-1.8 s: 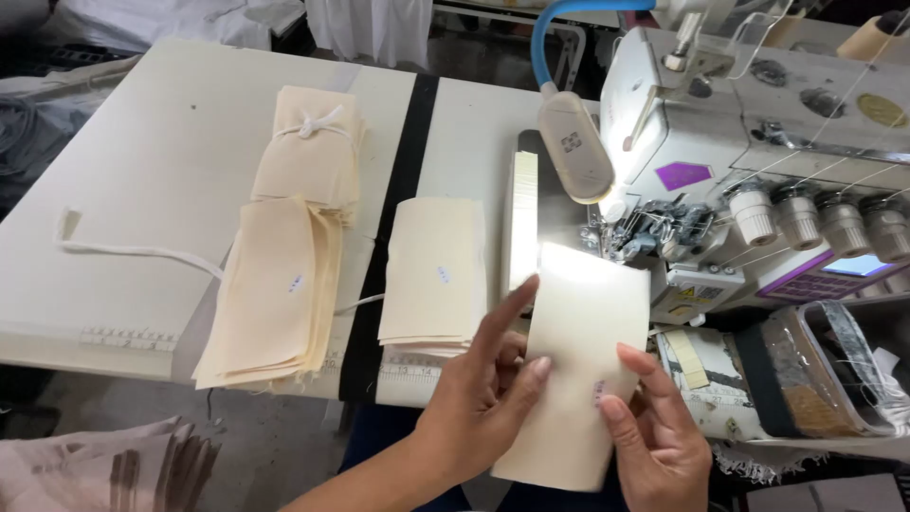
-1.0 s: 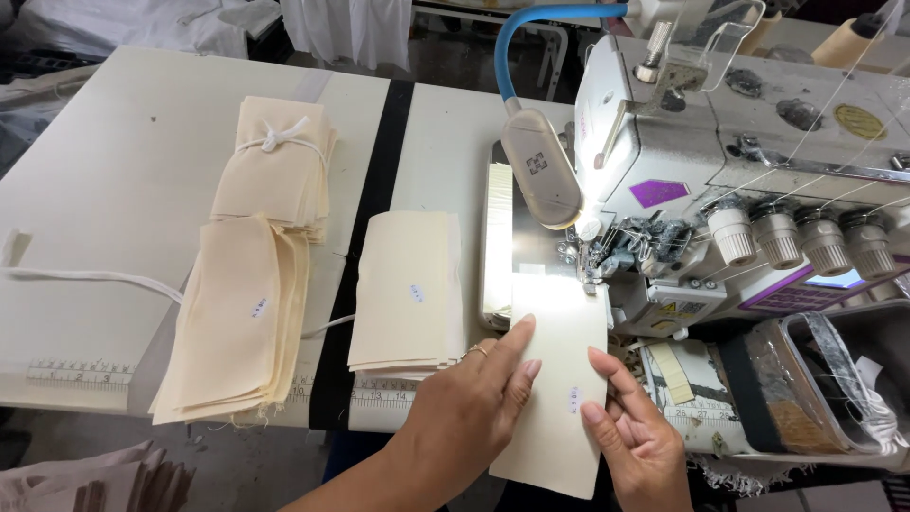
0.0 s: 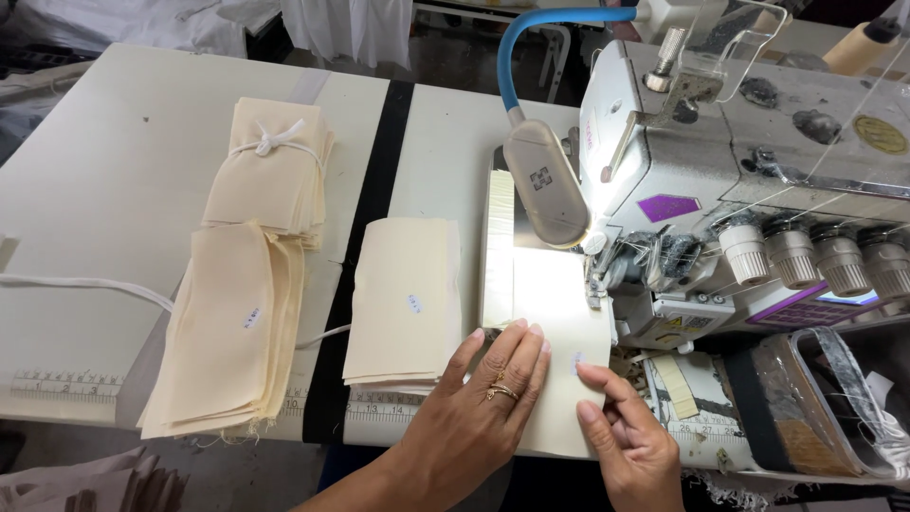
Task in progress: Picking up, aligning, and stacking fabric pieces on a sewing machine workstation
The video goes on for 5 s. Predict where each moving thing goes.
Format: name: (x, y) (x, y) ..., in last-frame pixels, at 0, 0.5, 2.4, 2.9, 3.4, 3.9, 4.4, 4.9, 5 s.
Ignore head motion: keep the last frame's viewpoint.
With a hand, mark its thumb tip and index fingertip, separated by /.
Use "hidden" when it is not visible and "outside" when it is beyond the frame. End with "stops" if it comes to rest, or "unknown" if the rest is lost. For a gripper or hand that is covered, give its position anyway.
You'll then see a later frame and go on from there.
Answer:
cream fabric piece with small sticker: (559, 351) (554, 296) (237, 303) (238, 315) stops
left hand: (528, 396)/(548, 349) (526, 385)/(546, 345) (202, 265)/(188, 249) unknown
right hand: (581, 412)/(582, 370) (586, 382)/(590, 341) (411, 390)/(404, 369) (428, 357)/(403, 352) (434, 358)/(407, 355) (423, 357)/(409, 353) (425, 355)/(410, 348) stops

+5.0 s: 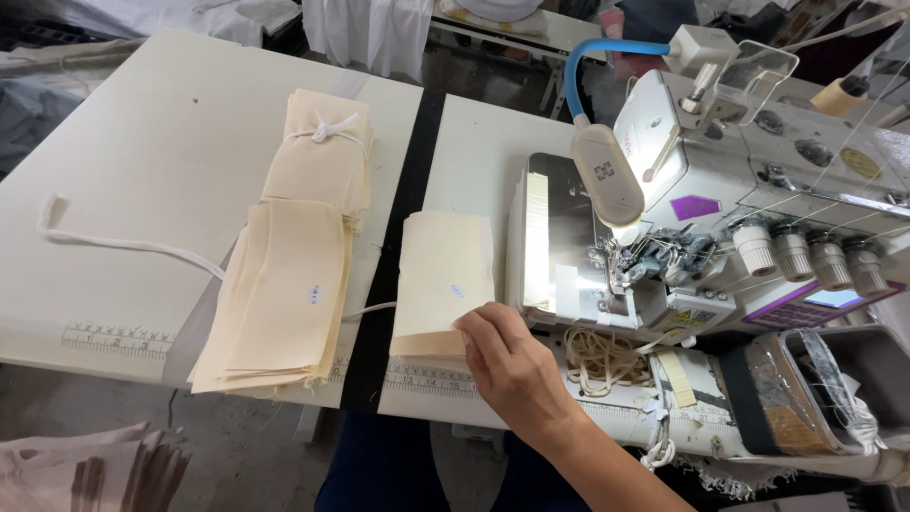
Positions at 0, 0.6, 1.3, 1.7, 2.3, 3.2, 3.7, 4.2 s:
cream fabric piece with small sticker: (445, 276) (463, 360) (583, 370) (582, 358) (585, 357) (583, 277) (580, 253) (549, 181)
left hand: (478, 439)/(468, 491) (455, 355)/(448, 308) (564, 360)/(560, 324) (562, 351)/(557, 312) (585, 376)/(582, 331) (576, 369)/(582, 330) (579, 320)/(563, 290) (543, 132)/(537, 138)
right hand: (469, 333)/(462, 323) (525, 422)/(518, 367) (607, 392)/(613, 343) (602, 387)/(609, 339) (591, 418)/(596, 385) (599, 367)/(605, 330) (579, 384)/(574, 354) (569, 388)/(560, 370)

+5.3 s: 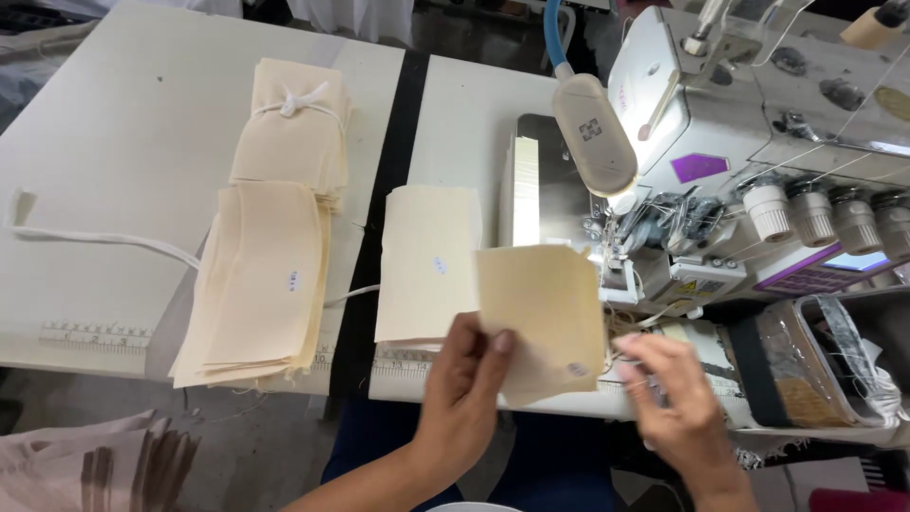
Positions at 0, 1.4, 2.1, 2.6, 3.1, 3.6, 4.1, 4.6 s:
cream fabric piece with small sticker: (540, 321) (256, 281) stops
cream fabric piece with small sticker: (429, 263) (417, 311) (568, 352) (565, 334) (563, 342) (578, 321) (574, 329) (574, 331)
left hand: (503, 343)/(508, 334) (396, 298)/(387, 255) (542, 352)/(545, 301) (540, 335)/(540, 285) (565, 312)/(562, 270) (561, 309)/(565, 270) (573, 348)/(573, 299) (579, 354)/(578, 299)
right hand: (624, 372)/(622, 342) (457, 393)/(438, 373) (582, 390)/(590, 333) (584, 369)/(588, 312) (581, 377)/(589, 321) (593, 380)/(597, 335) (578, 393)/(583, 351) (581, 400)/(584, 362)

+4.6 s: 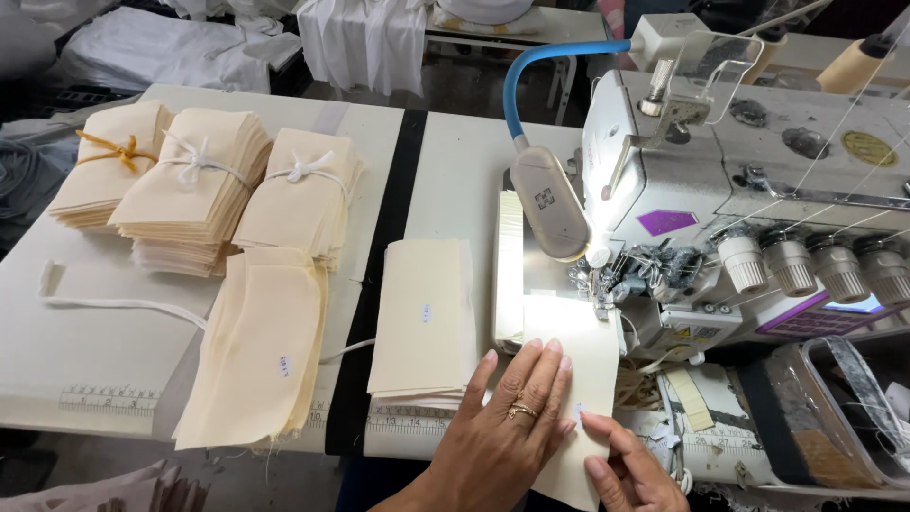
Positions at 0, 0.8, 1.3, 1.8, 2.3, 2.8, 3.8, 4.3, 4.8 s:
cream fabric piece with small sticker: (576, 391) (574, 383) (570, 359) (570, 324) (566, 304) (566, 291) (488, 138) (272, 353) (257, 352)
left hand: (576, 421)/(571, 362) (554, 405)/(567, 355) (544, 412)/(563, 359) (540, 402)/(562, 356) (539, 399)/(560, 355) (545, 385)/(558, 341) (456, 127)/(455, 136) (240, 328)/(226, 297) (347, 389)/(346, 344)
right hand: (591, 463)/(592, 420) (592, 442)/(590, 405) (592, 421)/(594, 386) (598, 403)/(599, 367) (594, 396)/(599, 363) (593, 395)/(602, 351) (569, 426)/(561, 408) (422, 404)/(415, 381) (427, 397)/(425, 377)

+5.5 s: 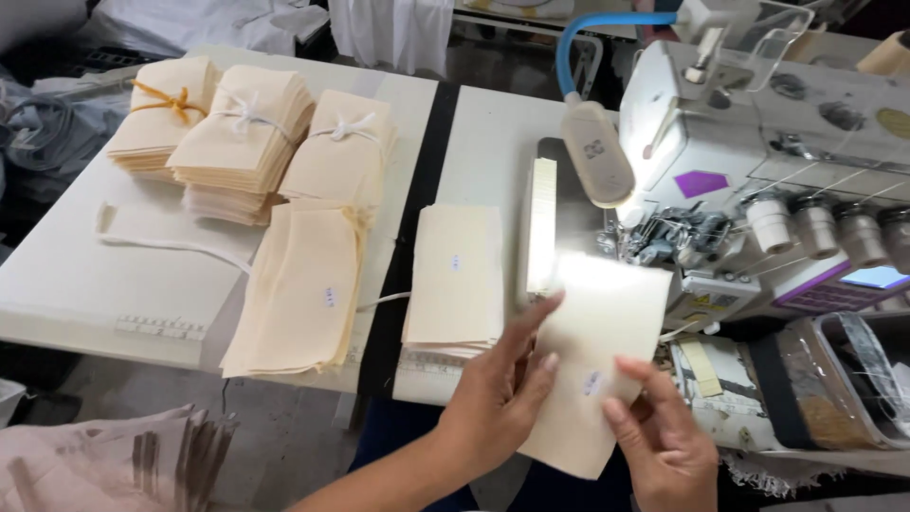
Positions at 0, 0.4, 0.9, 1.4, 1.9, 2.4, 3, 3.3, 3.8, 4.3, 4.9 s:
cream fabric piece with small sticker: (594, 363) (595, 362) (594, 354) (593, 350) (595, 356) (594, 358) (594, 346) (592, 325) (590, 292) (589, 266) (587, 242)
left hand: (550, 360)/(550, 294) (568, 359)/(567, 304) (570, 350)/(562, 293) (573, 355)/(563, 295) (591, 347)/(590, 297) (582, 353)/(593, 306) (569, 353)/(588, 317) (565, 353)/(585, 320) (564, 345)/(582, 312) (561, 337)/(577, 306) (573, 263)/(570, 246)
right hand: (607, 407)/(623, 358) (617, 397)/(624, 346) (621, 385)/(626, 336) (620, 399)/(622, 350) (611, 413)/(612, 371) (611, 416)/(614, 377) (607, 403)/(610, 367) (610, 386)/(613, 348) (611, 366)/(616, 331) (610, 352)/(616, 313) (585, 376)/(583, 343)

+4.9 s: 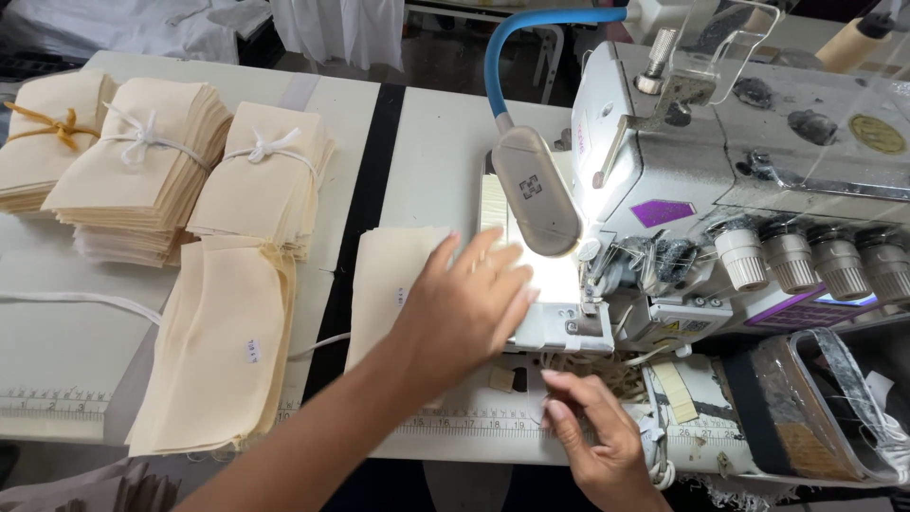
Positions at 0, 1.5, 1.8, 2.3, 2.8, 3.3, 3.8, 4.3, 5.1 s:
cream fabric piece with small sticker: (546, 263) (228, 348) stops
cream fabric piece with small sticker: (387, 284) (379, 329) (376, 418) (560, 449) (563, 409) (566, 404) (565, 368) (560, 318) (556, 278)
left hand: (530, 291)/(527, 270) (311, 369)/(331, 366) (377, 353)/(385, 326) (535, 408)/(529, 347) (537, 373)/(535, 318) (553, 406)/(555, 353) (539, 401)/(558, 357) (538, 392)/(554, 351) (520, 303)/(526, 283)
right hand: (552, 412)/(548, 374) (437, 387)/(434, 368) (442, 483)/(428, 453) (589, 456)/(601, 394) (593, 419)/(601, 359) (586, 439)/(586, 388) (585, 415)/(589, 366) (584, 386)/(594, 336) (570, 413)/(556, 385)

